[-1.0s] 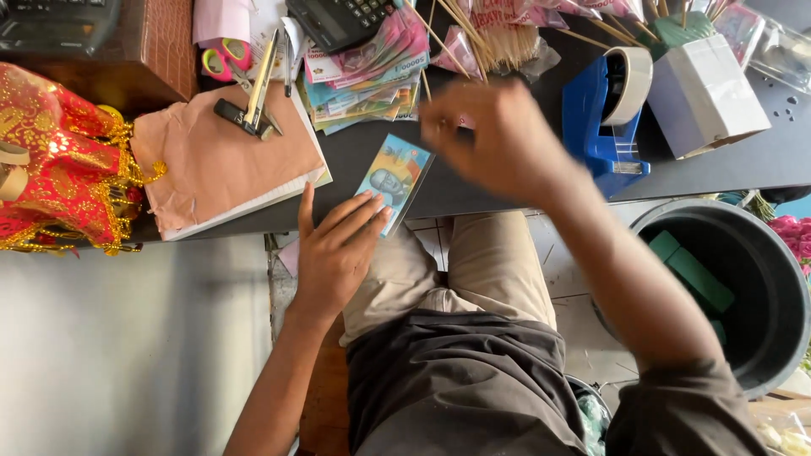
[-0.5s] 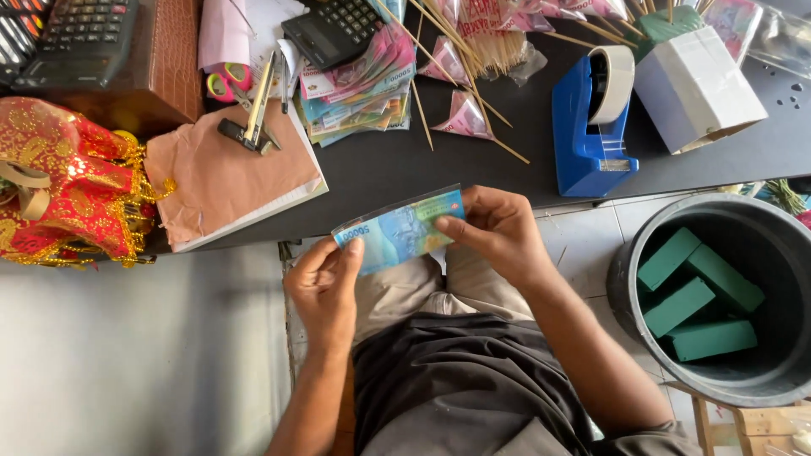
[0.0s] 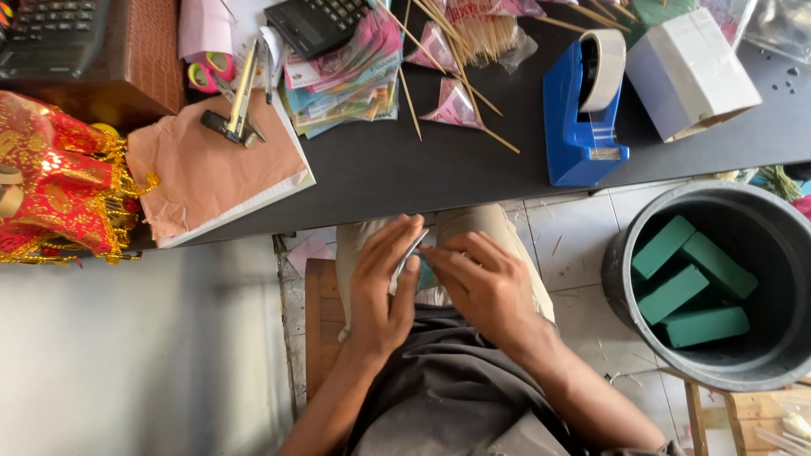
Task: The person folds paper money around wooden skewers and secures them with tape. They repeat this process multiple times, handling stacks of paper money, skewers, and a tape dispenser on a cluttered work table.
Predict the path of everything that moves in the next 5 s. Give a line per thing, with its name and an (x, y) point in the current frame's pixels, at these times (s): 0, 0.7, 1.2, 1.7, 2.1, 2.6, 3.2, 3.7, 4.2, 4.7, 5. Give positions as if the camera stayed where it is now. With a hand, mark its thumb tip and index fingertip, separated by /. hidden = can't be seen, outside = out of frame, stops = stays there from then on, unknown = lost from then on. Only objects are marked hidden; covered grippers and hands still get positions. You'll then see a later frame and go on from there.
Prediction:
blue banknote in clear sleeve: (413, 262) (460, 263) (457, 268) (458, 277) (459, 273) (459, 273) (479, 228) (427, 250) (365, 243) (382, 265) (383, 265)
left hand: (411, 258)/(422, 225) (459, 279)/(470, 252) (442, 290)/(447, 249) (420, 273)/(438, 240) (439, 264)/(451, 252) (456, 273)/(459, 263) (459, 276)/(427, 248) (419, 277)/(429, 255) (369, 260)/(361, 241) (390, 276)/(391, 263) (389, 279)/(385, 262)
right hand: (434, 255)/(423, 252) (463, 242)/(457, 241) (461, 257)/(459, 247) (457, 263)/(456, 252) (460, 265)/(452, 241) (466, 266)/(461, 261) (490, 230)/(492, 236) (442, 264)/(442, 275) (476, 148)/(470, 159) (499, 58)/(507, 75) (516, 63)/(511, 79)

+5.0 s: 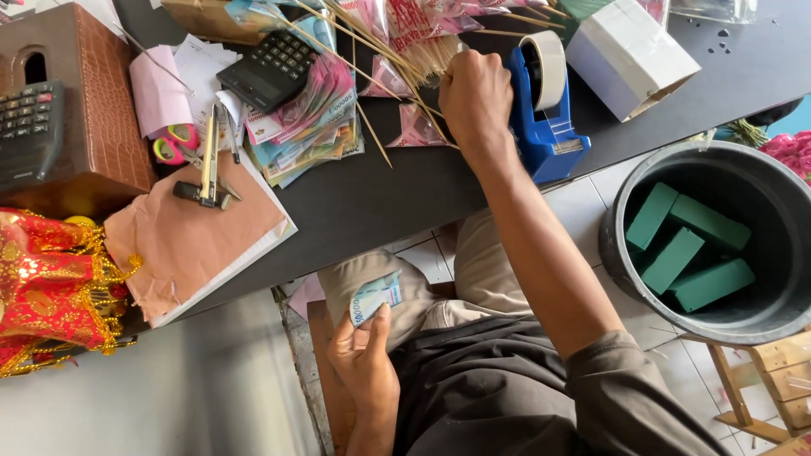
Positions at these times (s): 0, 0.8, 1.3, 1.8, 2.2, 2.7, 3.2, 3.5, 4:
blue banknote in clear sleeve: (375, 298) (350, 276) (329, 283) (328, 282) (362, 278) (367, 276) (314, 291) (336, 289) (384, 278)
wooden skewer: hidden (467, 150) (432, 152) (409, 142) (407, 231) (417, 230) (559, 251) (527, 263) (434, 242)
left hand: (384, 310)/(377, 294) (356, 291)/(319, 281) (336, 294)/(293, 281) (334, 292)/(290, 276) (373, 289)/(329, 270) (386, 277)/(330, 262) (333, 294)/(288, 289) (353, 299)/(326, 284) (403, 290)/(366, 261)
right hand: (462, 79)/(461, 95) (485, 115)/(501, 122) (448, 122)/(445, 90) (398, 177)/(384, 180) (384, 269)/(386, 258) (389, 265)/(396, 255) (547, 247)/(512, 239) (527, 282)/(517, 295) (416, 281)/(422, 269)

